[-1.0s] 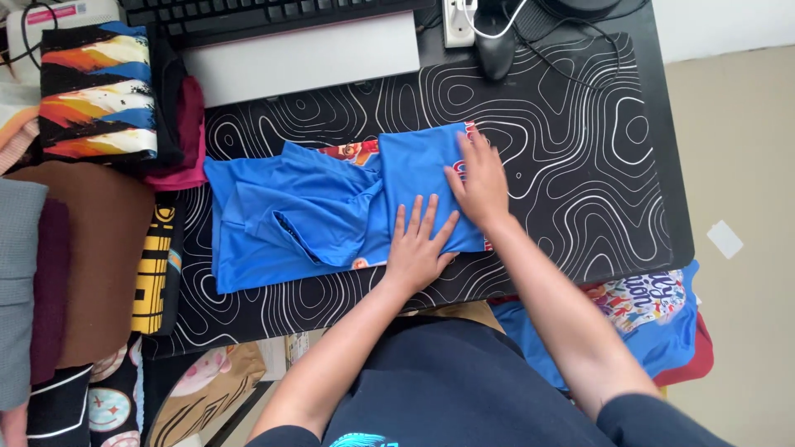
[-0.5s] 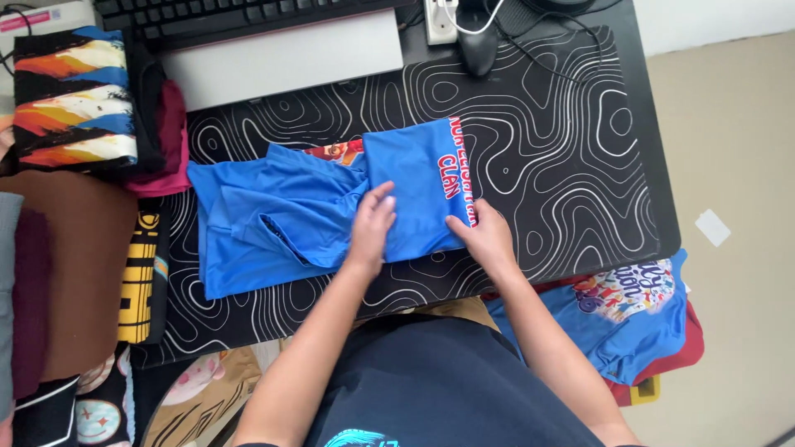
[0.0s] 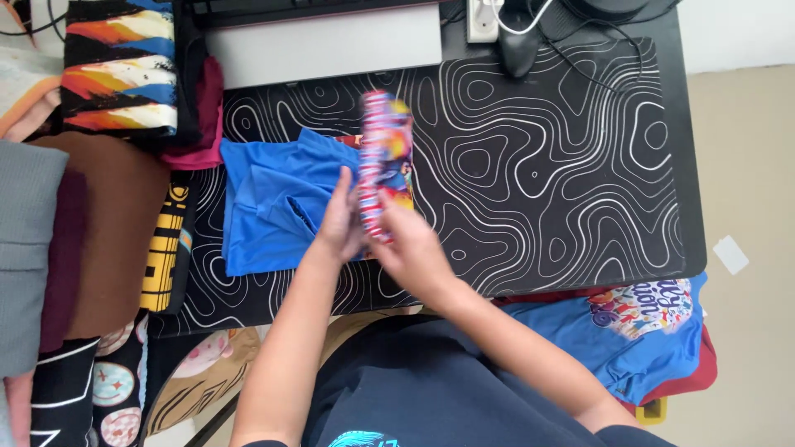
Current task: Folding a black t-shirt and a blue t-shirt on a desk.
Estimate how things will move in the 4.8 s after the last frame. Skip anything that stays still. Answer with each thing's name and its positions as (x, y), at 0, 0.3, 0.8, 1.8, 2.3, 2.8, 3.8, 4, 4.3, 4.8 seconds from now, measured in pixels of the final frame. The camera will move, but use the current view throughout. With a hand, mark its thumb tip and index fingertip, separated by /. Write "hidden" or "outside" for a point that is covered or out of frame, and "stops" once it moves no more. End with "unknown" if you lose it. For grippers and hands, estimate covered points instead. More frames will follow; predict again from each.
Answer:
blue t-shirt with cartoon family print: (325, 199) (317, 198) (314, 198) (377, 189) (326, 206) (328, 198) (373, 187) (375, 189) (427, 190) (448, 191)
left hand: (345, 168)/(386, 172) (326, 181)/(342, 183) (382, 225)/(352, 191) (402, 248)/(408, 222) (267, 263)/(307, 222) (337, 232)/(337, 221) (393, 232)/(417, 236) (399, 229)/(444, 251) (402, 206)/(408, 219) (406, 166)/(371, 156)
right hand: (371, 237)/(385, 220) (346, 262)/(343, 249) (365, 201)/(349, 177) (434, 126)/(435, 116) (312, 179)/(307, 158) (339, 153)/(338, 129) (414, 194)/(434, 168) (415, 216)/(417, 210) (484, 182)/(485, 168) (491, 184)/(499, 183)

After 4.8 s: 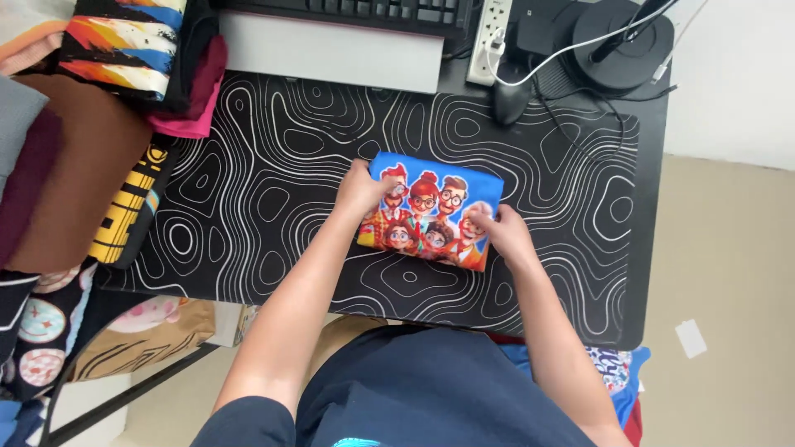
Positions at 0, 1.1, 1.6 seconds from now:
blue t-shirt with cartoon family print: (430, 211) outside outside
left hand: (395, 178)/(365, 160) outside outside
right hand: (472, 213)/(481, 214) outside outside

